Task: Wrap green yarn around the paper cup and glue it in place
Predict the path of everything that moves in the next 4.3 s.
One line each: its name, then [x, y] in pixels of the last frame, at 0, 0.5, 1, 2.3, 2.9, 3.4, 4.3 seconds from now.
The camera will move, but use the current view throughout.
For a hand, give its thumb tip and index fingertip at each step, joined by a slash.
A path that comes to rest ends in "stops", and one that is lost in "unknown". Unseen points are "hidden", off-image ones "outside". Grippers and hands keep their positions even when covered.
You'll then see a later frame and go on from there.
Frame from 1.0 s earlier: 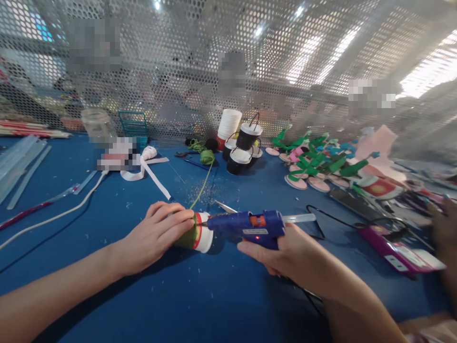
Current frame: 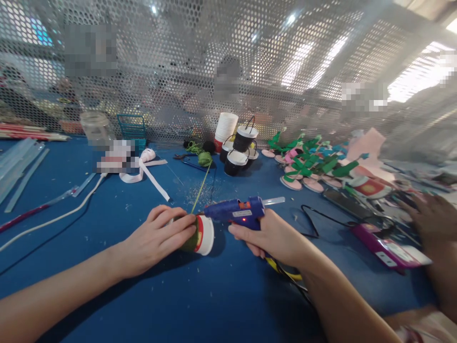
blue hot glue gun: [240, 212] [237, 185] [238, 192] stops
left hand: [179, 236]/[197, 229] [176, 231]/[192, 227] [178, 234]/[193, 229] [179, 242]/[198, 237] [187, 244]/[195, 228] [189, 257]/[191, 220] [188, 250]/[189, 224]
right hand: [227, 227]/[248, 246] [234, 186]/[242, 199] [194, 191]/[195, 208] [194, 206]/[202, 216] stops

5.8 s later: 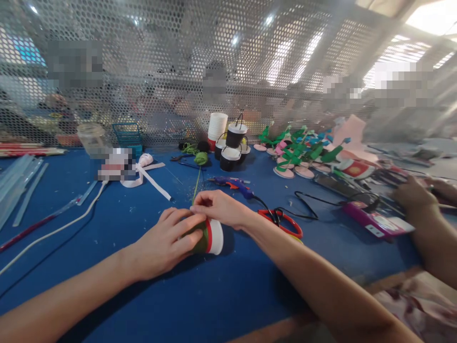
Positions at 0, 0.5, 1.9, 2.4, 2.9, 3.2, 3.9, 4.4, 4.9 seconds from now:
paper cup wrapped in green yarn: [202, 236] [199, 233] [189, 217] [189, 218] [190, 219] stops
blue hot glue gun: [235, 186] [235, 186] [243, 210] [242, 212] [241, 213] [241, 212] [242, 213] [241, 210] [241, 209]
left hand: [193, 241]/[202, 237] [189, 241]/[199, 231] [179, 226]/[191, 214] [178, 227]/[189, 215] [178, 226]/[192, 216] [178, 226]/[192, 218] [178, 227]/[192, 219] [174, 227]/[192, 221] [173, 227]/[192, 220]
right hand: [190, 208]/[196, 212] [227, 167]/[230, 172] [233, 223]/[232, 219] unknown

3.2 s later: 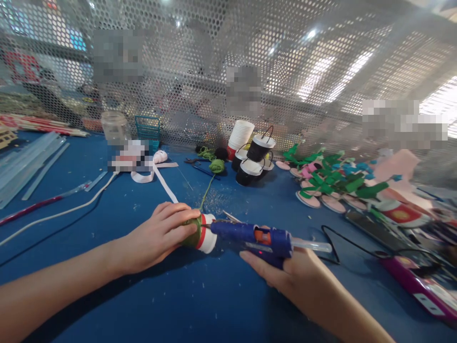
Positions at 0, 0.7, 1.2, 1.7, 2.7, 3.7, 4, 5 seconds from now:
paper cup wrapped in green yarn: [196, 232] [196, 232] [197, 234] [197, 235] [198, 235] [199, 237] [198, 234] [201, 242]
blue hot glue gun: [258, 239] [260, 241] [258, 238] [258, 235] hidden [256, 229] [264, 235] [260, 205]
left hand: [181, 235]/[198, 231] [181, 236]/[198, 232] [177, 236]/[197, 234] [176, 236]/[197, 234] [177, 236]/[199, 236] [180, 237]/[199, 238] [178, 235]/[199, 236] [183, 243]/[201, 245]
right hand: [245, 254]/[243, 254] [247, 256]/[245, 259] [246, 249]/[242, 253] [241, 249]/[257, 266] unknown

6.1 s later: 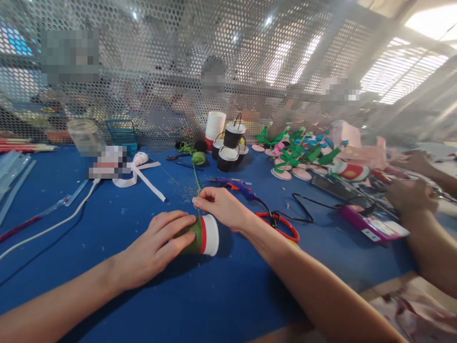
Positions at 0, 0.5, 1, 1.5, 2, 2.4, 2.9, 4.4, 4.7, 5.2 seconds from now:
paper cup wrapped in green yarn: [197, 234] [196, 234] [192, 231] [190, 235] [191, 237] [193, 239] [194, 245] [186, 234] [185, 228] [185, 227]
blue hot glue gun: [237, 187] [237, 187] [237, 187] [237, 187] [237, 187] [237, 187] [237, 187] [232, 184] [232, 196] [232, 203]
green yarn strand: [199, 189] [197, 189] [197, 187] [193, 190] [191, 191] [191, 191] [188, 188] stops
left hand: [179, 243]/[195, 237] [175, 243]/[193, 240] [192, 255]/[192, 217] [192, 252]/[192, 228] [186, 247]/[194, 231] [186, 247]/[198, 233] [189, 252]/[199, 228] [176, 244]/[188, 224] [173, 235]/[186, 220] [175, 232]/[186, 220]
right hand: [192, 199]/[200, 208] [192, 205]/[199, 212] [194, 203]/[203, 209] [191, 206]/[199, 213] [191, 209]/[198, 216] [190, 210]/[196, 217] [182, 211]/[189, 213] [227, 202]/[225, 203] [221, 213]/[228, 222] [220, 220]/[234, 234]

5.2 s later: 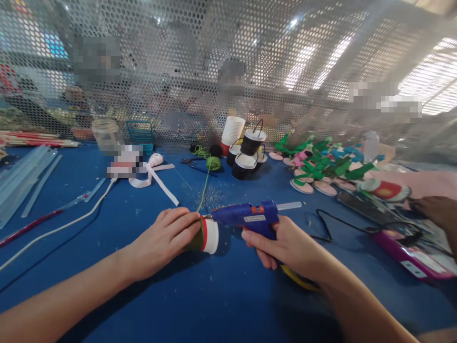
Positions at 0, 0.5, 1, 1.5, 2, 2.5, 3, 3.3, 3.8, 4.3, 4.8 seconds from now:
blue hot glue gun: [251, 215] [249, 217] [255, 223] [257, 227] [255, 226] [254, 223] [257, 223] [259, 225] [262, 234] [262, 233] [259, 226]
right hand: [239, 232]/[252, 249] [238, 234]/[256, 259] [241, 240]/[264, 265] [243, 246]/[259, 262] [242, 243]/[271, 270] [240, 239]/[271, 269] [242, 240]/[269, 267] [244, 243]/[272, 269] [249, 252]/[277, 272] [250, 254]/[275, 269] [247, 245]/[280, 274]

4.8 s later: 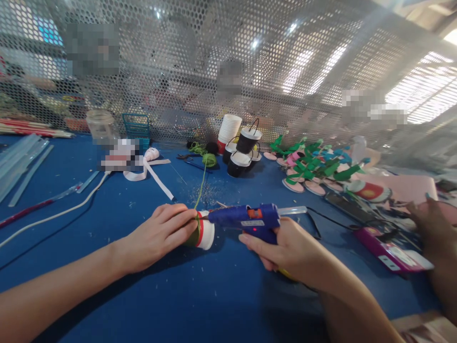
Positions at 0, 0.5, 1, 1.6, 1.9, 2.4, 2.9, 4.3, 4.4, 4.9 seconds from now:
paper cup wrapped in green yarn: [195, 232] [197, 231] [193, 229] [193, 226] [192, 226] [191, 226] [193, 231] [203, 241] stops
blue hot glue gun: [251, 218] [244, 213] [251, 225] [250, 226] [249, 227] [255, 184] [233, 186] [253, 196] stops
green yarn strand: [201, 188] [201, 188] [201, 188] [201, 188] [201, 188] [201, 188] [201, 188] [213, 196] [212, 196] [208, 190]
left hand: [181, 231]/[196, 226] [185, 236]/[196, 231] [178, 229]/[197, 222] [178, 231]/[196, 222] [180, 232]/[194, 221] [179, 230]/[195, 220] [182, 232]/[196, 227] [191, 246]/[205, 235] [191, 245]/[204, 236] [194, 250]/[204, 236]
right hand: [238, 237]/[268, 263] [235, 229]/[258, 255] [239, 242]/[270, 266] [239, 242]/[265, 265] [240, 246]/[267, 268] [244, 195]/[249, 199] [224, 184]/[230, 198] [206, 191]/[208, 202] [204, 193]/[208, 204] [200, 204]/[205, 213]

